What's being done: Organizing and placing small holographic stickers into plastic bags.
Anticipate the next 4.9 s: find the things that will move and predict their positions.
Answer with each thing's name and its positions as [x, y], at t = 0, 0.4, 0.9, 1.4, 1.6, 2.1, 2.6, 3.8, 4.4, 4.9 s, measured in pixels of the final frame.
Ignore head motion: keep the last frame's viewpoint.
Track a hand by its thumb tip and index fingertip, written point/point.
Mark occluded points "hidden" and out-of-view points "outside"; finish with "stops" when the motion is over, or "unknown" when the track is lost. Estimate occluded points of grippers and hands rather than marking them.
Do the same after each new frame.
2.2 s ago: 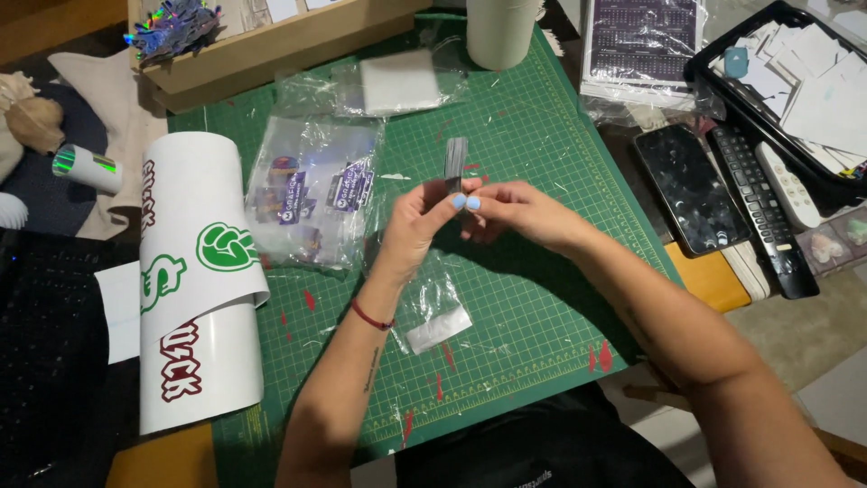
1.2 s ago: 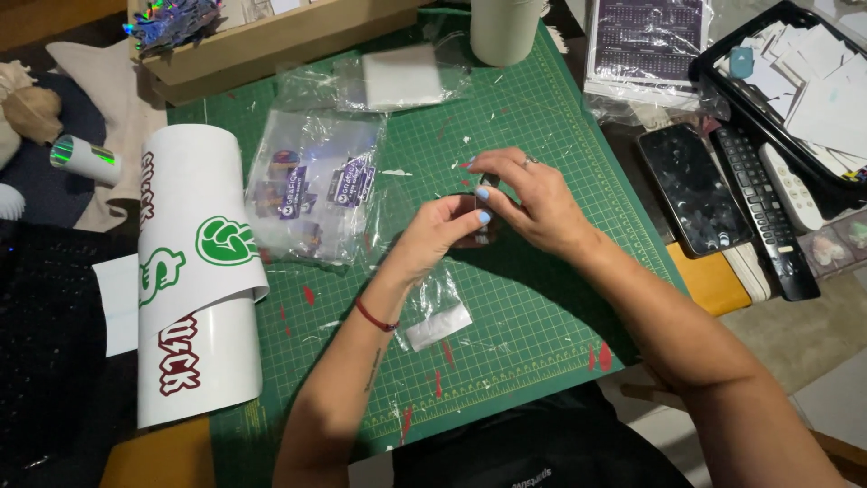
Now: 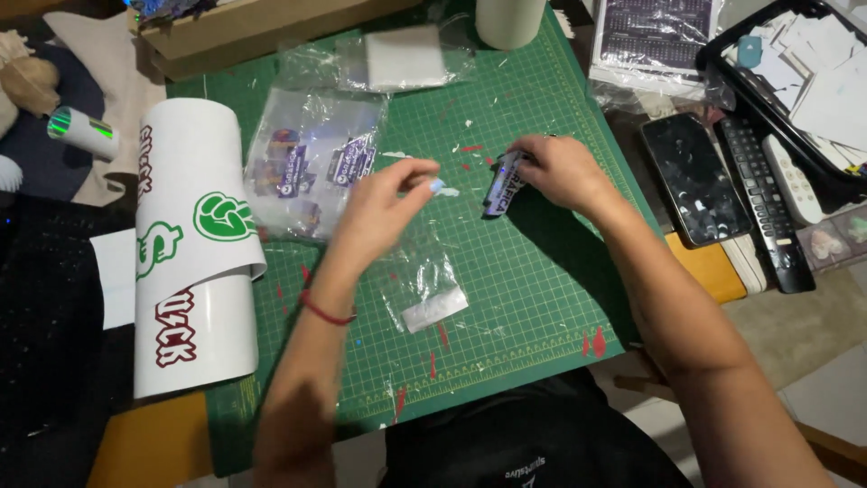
small clear plastic bag with white strip: [420, 278] [413, 258] [427, 242] [438, 252] [435, 243] [431, 239] [429, 239] [429, 241] [419, 241] [428, 267]
left hand: [432, 194]/[439, 172] [437, 328]/[423, 275] [443, 262]/[443, 261] [460, 303]/[463, 273] [457, 291]/[449, 254] [454, 270]/[449, 263] [444, 255]/[443, 254] [444, 261]/[442, 256] [468, 256]/[468, 237] [476, 230]/[472, 192]
right hand: [518, 169]/[512, 150] [519, 159]/[516, 133] [485, 249]/[476, 224] [508, 279]/[507, 282] [517, 278]/[497, 272] [504, 291]/[488, 282] [480, 310]/[463, 287] [534, 192]/[512, 160] [515, 174]/[512, 148] [507, 182]/[505, 155]

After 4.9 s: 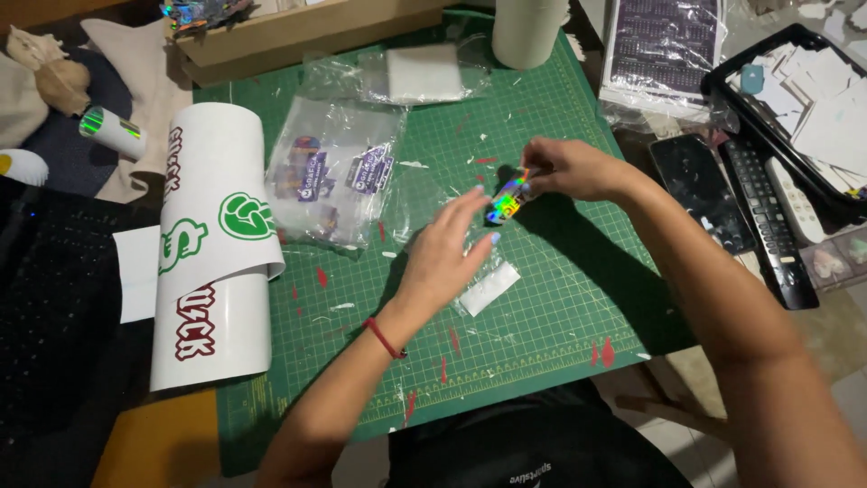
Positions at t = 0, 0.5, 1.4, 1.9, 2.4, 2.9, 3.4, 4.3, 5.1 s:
stack of holographic stickers: [508, 198] [471, 248] [447, 209] [450, 210] [447, 209] [428, 205] [415, 198] [425, 209] [417, 203]
small stack of holographic stickers: hidden hidden hidden hidden hidden [469, 191] [468, 196] [461, 200] [487, 186]
left hand: [492, 239]/[490, 202] [475, 240]/[483, 238] [450, 209]/[462, 206] [451, 211]/[458, 211] [437, 210]/[444, 211] [428, 199]/[438, 205] [423, 201]/[428, 220] [436, 210]/[441, 205] [421, 208]/[424, 207]
right hand: [523, 195]/[520, 170] [482, 238]/[480, 219] [457, 200]/[458, 180] [456, 202]/[454, 185] [459, 192]/[459, 185] [463, 179]/[462, 175] [464, 177]/[460, 170] [455, 190]/[454, 182] [486, 175]/[484, 170]

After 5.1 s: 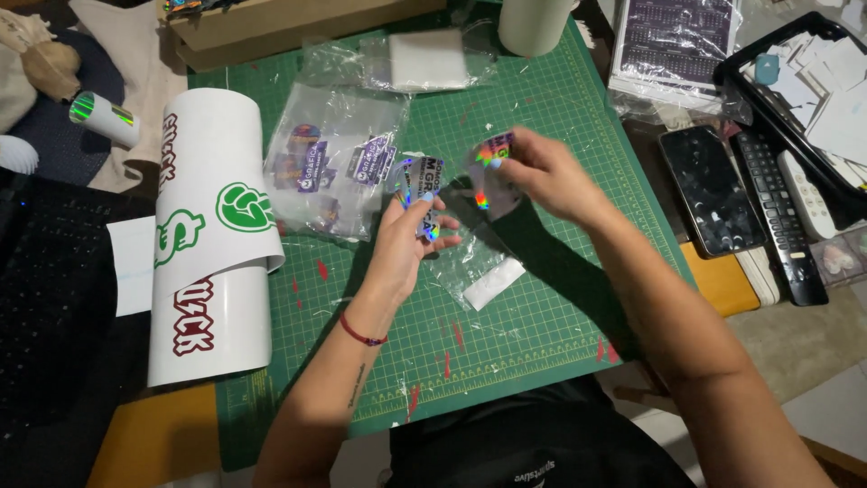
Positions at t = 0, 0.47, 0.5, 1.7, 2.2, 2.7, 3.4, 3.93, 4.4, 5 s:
stack of holographic stickers: [421, 194] [423, 196] [423, 196] [511, 182] [525, 165] [528, 168] [575, 239] [546, 204] [551, 239] [541, 273]
small stack of holographic stickers: [494, 176] [509, 147] [507, 142] [538, 140] stops
small clear plastic bag with white strip: [467, 255] [467, 255] [467, 255] [467, 255] [467, 255] [467, 255] [467, 255] [467, 255] [467, 255] [463, 235]
left hand: [426, 199]/[429, 198] [431, 202]/[431, 201] [432, 202]/[432, 201] [497, 199]/[497, 182] [508, 185]/[504, 178] [513, 189]/[516, 172] [567, 279]/[556, 245] [544, 226]/[538, 202] [518, 243]/[516, 220] [474, 266]/[467, 267]
right hand: [494, 164]/[491, 159] [515, 161]/[520, 146] [515, 159]/[521, 142] [531, 199]/[530, 175] [539, 188]/[538, 154] [542, 188]/[548, 129] [585, 250]/[578, 233] [562, 213]/[559, 202] [579, 252]/[573, 242] [569, 288]/[564, 274]

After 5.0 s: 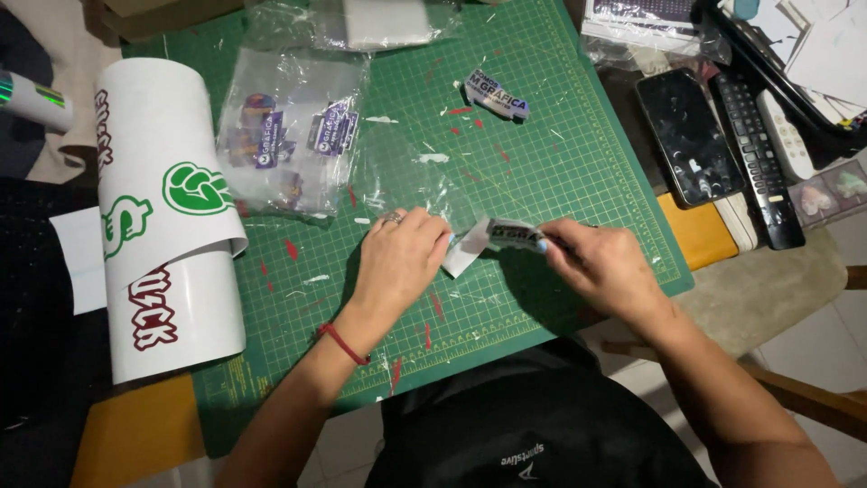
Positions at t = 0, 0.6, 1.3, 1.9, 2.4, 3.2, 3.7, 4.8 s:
stack of holographic stickers: [516, 236] [507, 241] [500, 224] [483, 163] [461, 183] [456, 246] [432, 157] hidden
small clear plastic bag with white strip: [423, 201] [429, 205] [438, 209] [441, 217] [452, 239] [454, 273] [385, 215] [427, 163]
left hand: [448, 234]/[440, 236] [463, 237]/[455, 244] [489, 235]/[493, 227] [470, 193]/[468, 199] [446, 159]/[461, 147] [442, 189]/[456, 177] [398, 149]/[425, 127] [435, 189]/[443, 173]
right hand: [546, 250]/[540, 236] [528, 246]/[527, 259] [514, 234]/[510, 241] [502, 172]/[507, 142] [485, 172]/[482, 161] [472, 226]/[466, 217] [477, 176]/[491, 175] [487, 117]/[461, 99]

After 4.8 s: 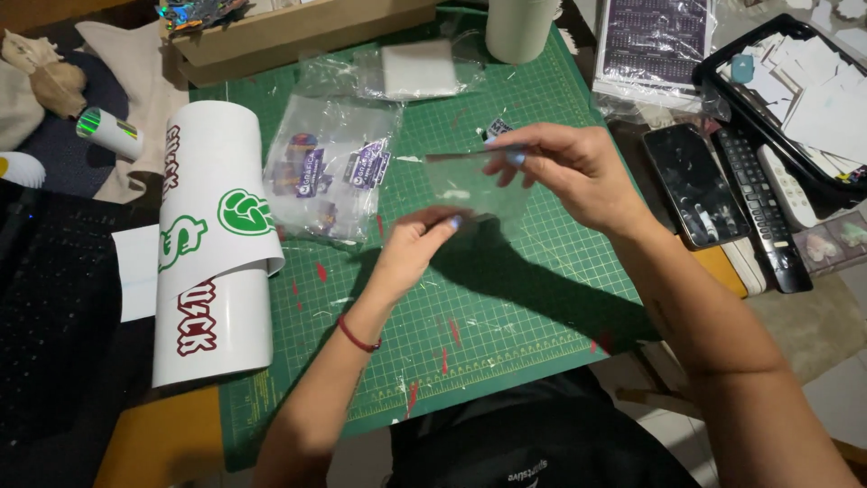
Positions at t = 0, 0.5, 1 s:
small clear plastic bag with white strip: [473, 190] [456, 218] [448, 218]
left hand: [460, 221]/[468, 207] [418, 190]/[437, 187] [404, 192]/[429, 184]
right hand: [511, 159]/[489, 144] [493, 217]/[470, 220] [476, 266]/[454, 231]

